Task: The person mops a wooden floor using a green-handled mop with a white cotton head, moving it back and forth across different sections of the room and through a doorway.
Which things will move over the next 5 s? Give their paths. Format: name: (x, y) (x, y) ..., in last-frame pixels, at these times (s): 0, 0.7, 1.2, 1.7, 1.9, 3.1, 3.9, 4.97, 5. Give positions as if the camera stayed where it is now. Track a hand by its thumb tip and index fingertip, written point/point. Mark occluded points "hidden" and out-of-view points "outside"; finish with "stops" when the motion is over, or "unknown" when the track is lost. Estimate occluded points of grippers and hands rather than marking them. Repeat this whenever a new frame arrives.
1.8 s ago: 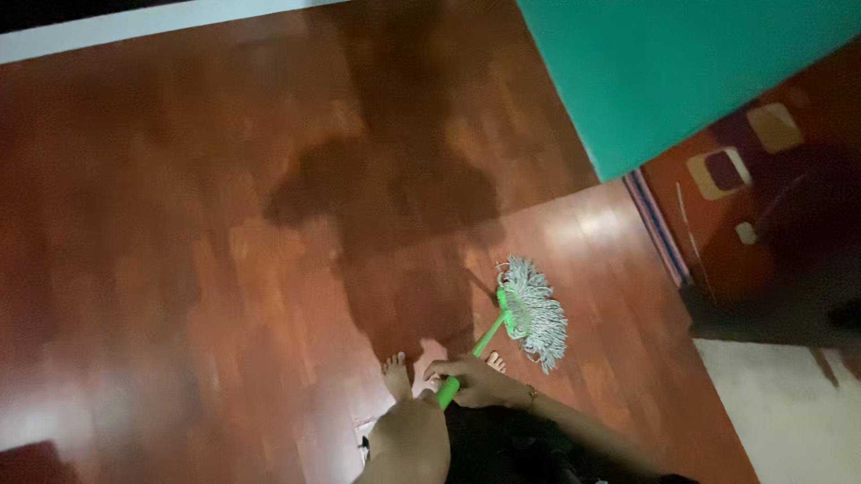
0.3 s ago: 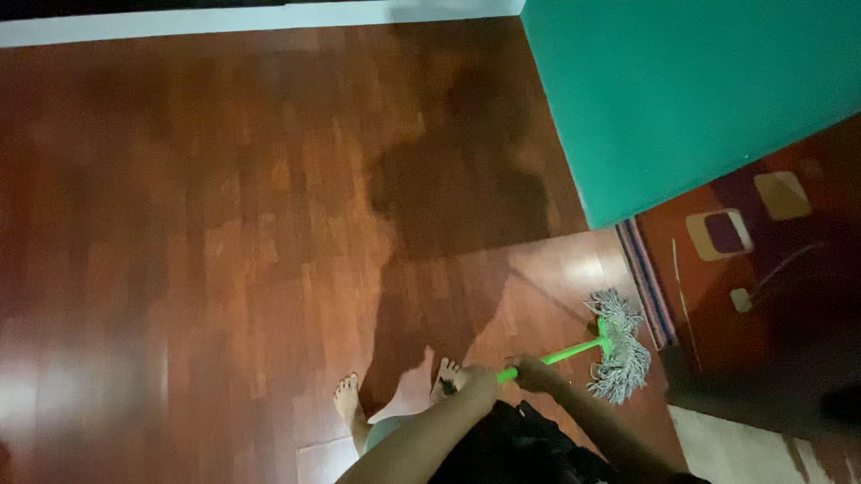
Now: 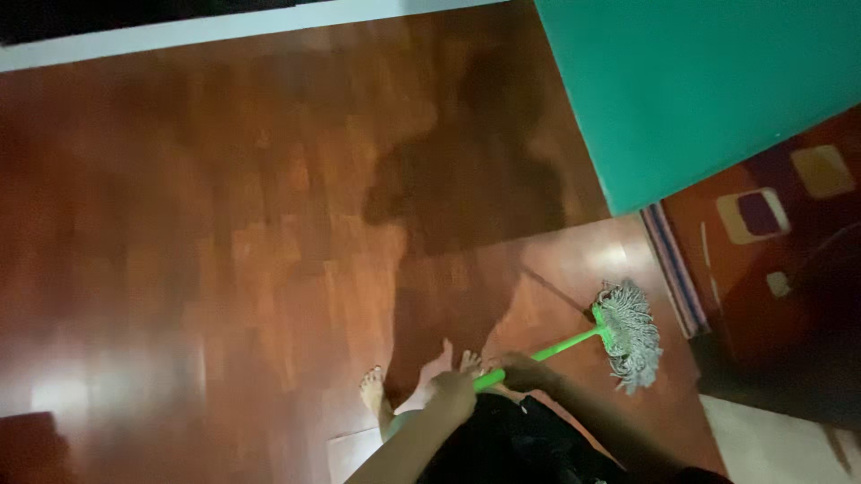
green-handled mop with white cotton head: (573, 340) (345, 273) (304, 225) (303, 208) (326, 215) (261, 175) (283, 172) (407, 193) (407, 194)
left hand: (464, 394)/(458, 384) (259, 385)/(244, 361) (210, 293)/(191, 293) (166, 225)/(174, 211) (196, 250)/(206, 241) (182, 250)/(183, 256) (160, 218)/(165, 219) (333, 284)/(328, 283) (335, 282)/(330, 281)
right hand: (492, 378)/(489, 377) (310, 344)/(283, 339) (266, 286)/(249, 281) (238, 243)/(240, 245) (258, 245)/(267, 250) (247, 257)/(247, 256) (206, 226)/(205, 226) (334, 262)/(336, 261) (337, 264)/(338, 263)

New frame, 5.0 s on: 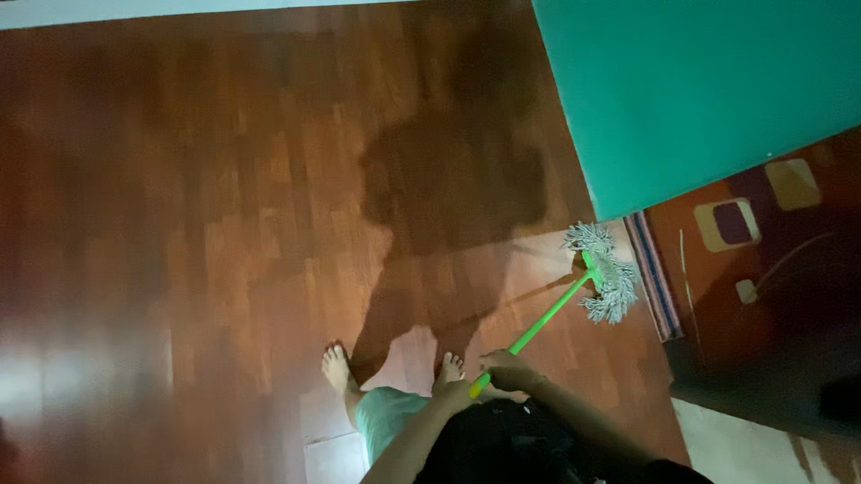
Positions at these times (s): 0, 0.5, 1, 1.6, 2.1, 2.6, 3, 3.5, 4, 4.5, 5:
green-handled mop with white cotton head: (558, 302) (538, 323) (510, 353) (558, 309) (618, 281) (587, 252) (537, 234) (506, 252) (478, 251) (479, 234) (513, 213)
left hand: (483, 394)/(469, 385) (439, 402)/(421, 400) (413, 443)/(407, 450) (458, 344)/(444, 342) (542, 343)/(520, 349) (502, 334)/(493, 333) (455, 309)/(451, 311) (423, 319)/(419, 322) (392, 295)/(392, 299) (402, 278)/(397, 281) (443, 270)/(432, 276)
right hand: (483, 374)/(482, 371) (441, 392)/(434, 379) (427, 428)/(416, 423) (464, 338)/(459, 331) (535, 330)/(532, 328) (512, 310)/(509, 307) (464, 288)/(461, 288) (445, 309)/(428, 306) (412, 296)/(409, 297) (413, 269)/(409, 270) (441, 257)/(437, 256)

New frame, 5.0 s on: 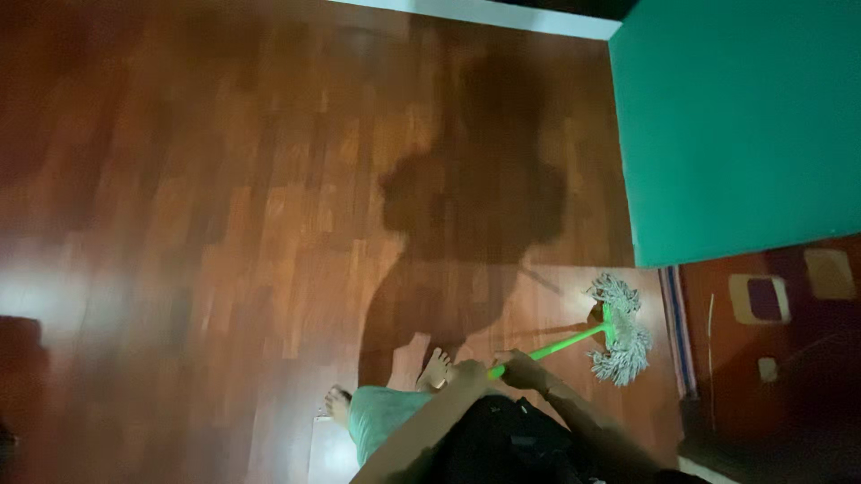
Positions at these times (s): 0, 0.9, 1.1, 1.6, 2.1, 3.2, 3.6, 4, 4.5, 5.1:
green-handled mop with white cotton head: (576, 339) (499, 398) (475, 390) (473, 344) (556, 353) (536, 297) (536, 285) (555, 262) (600, 260) (564, 215)
left hand: (490, 381)/(476, 383) (412, 483)/(393, 480) (383, 448)/(365, 455) (362, 317)/(347, 327) (469, 340)/(461, 344) (461, 281)/(451, 280) (459, 229)/(453, 219) (480, 200)/(473, 194) (507, 238)/(499, 232) (497, 181)/(484, 177)
right hand: (492, 370)/(487, 368) (440, 434)/(432, 418) (414, 417)/(406, 407) (405, 340)/(406, 338) (496, 349)/(500, 349) (469, 312)/(466, 309) (470, 266)/(478, 268) (494, 233)/(498, 237) (521, 236)/(535, 238) (490, 219)/(495, 223)

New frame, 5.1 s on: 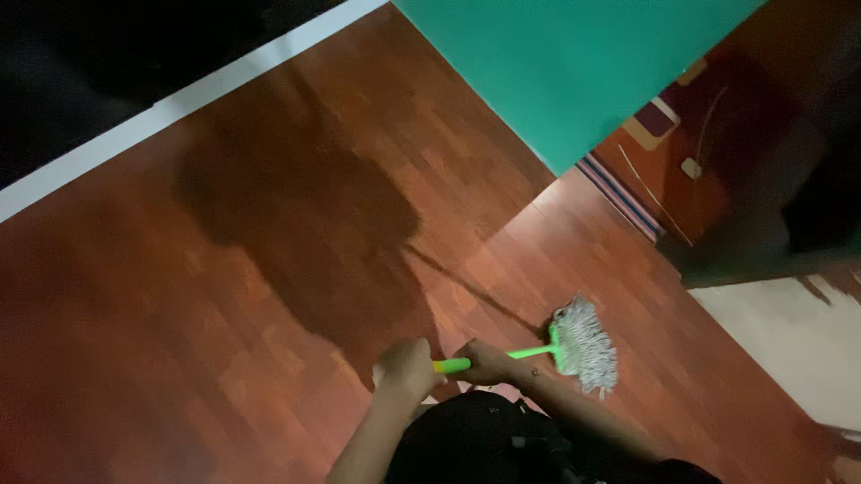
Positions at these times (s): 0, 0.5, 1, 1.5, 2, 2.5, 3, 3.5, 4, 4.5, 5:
green-handled mop with white cotton head: (533, 351) (496, 318) (499, 314) (507, 304) (510, 298) (504, 293) (499, 289) (499, 292) (502, 299) (507, 308) (554, 348)
left hand: (445, 378)/(427, 375) (439, 325)/(427, 328) (517, 300)/(465, 245) (503, 222)/(493, 211) (509, 215)/(501, 191) (513, 220)/(505, 195) (511, 221)/(501, 197) (507, 225)/(496, 200) (497, 224)/(484, 200) (490, 235)/(476, 212) (496, 279)/(481, 255)
right hand: (452, 378)/(459, 373) (428, 351)/(430, 341) (459, 281)/(459, 274) (470, 261)/(469, 252) (474, 247)/(473, 235) (471, 243)/(472, 228) (471, 244)/(472, 226) (471, 244)/(474, 223) (470, 251)/(474, 231) (468, 260)/(476, 253) (479, 298)/(488, 299)

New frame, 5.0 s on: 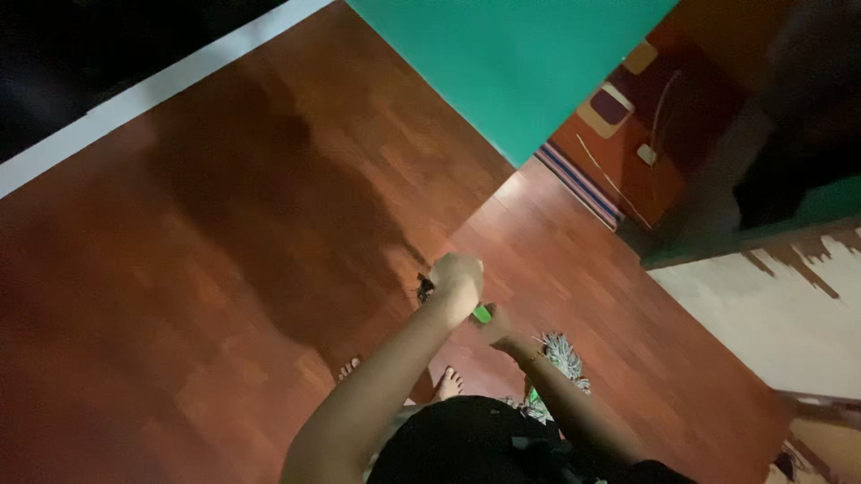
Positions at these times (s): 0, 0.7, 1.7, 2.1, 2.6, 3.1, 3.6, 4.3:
green-handled mop with white cotton head: (545, 366) (553, 414) (390, 296) (474, 296) (537, 329) (515, 321) (510, 260) (568, 308)
left hand: (476, 306)/(459, 282) (488, 397)/(465, 379) (306, 251)/(297, 240) (430, 203)/(430, 196) (522, 255)/(523, 255) (494, 241)/(492, 234) (494, 208)/(493, 211) (525, 276)/(521, 276)
right hand: (465, 317)/(475, 316) (478, 395)/(481, 387) (332, 281)/(330, 276) (423, 249)/(428, 259) (511, 281)/(514, 285) (489, 274)/(491, 271) (468, 242)/(475, 219) (523, 290)/(519, 282)

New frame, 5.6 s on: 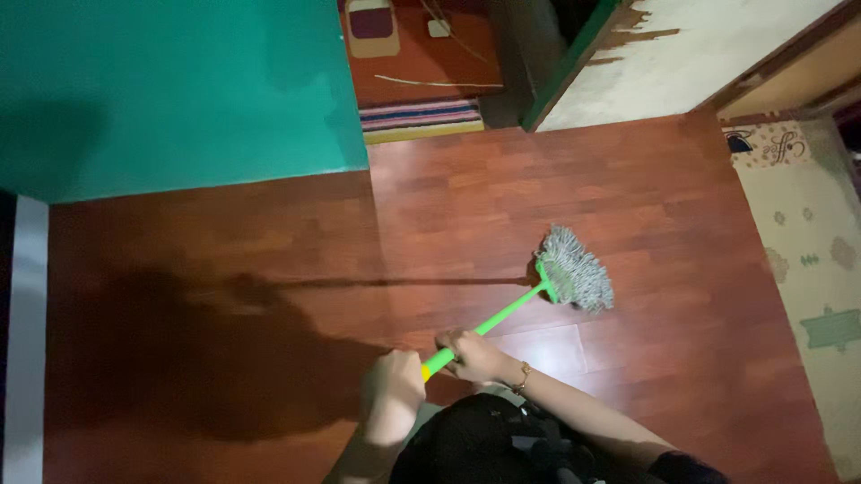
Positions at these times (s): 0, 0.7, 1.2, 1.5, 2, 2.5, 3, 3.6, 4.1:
green-handled mop with white cotton head: (514, 305) (508, 296) (545, 269) (559, 268) (568, 307) (568, 285) (564, 271) (567, 283) (544, 338)
left hand: (417, 370)/(415, 372) (426, 345)/(427, 334) (487, 279)/(486, 278) (511, 258)/(510, 254) (528, 242)/(532, 229) (501, 267)/(501, 259) (453, 322)/(449, 318) (464, 283)/(462, 285) (444, 410)/(438, 406)
right hand: (449, 363)/(447, 354) (450, 329)/(444, 316) (494, 285)/(488, 276) (506, 271)/(500, 266) (523, 260)/(518, 259) (507, 277)/(502, 261) (479, 309)/(484, 301) (486, 292)/(490, 283) (467, 386)/(465, 377)

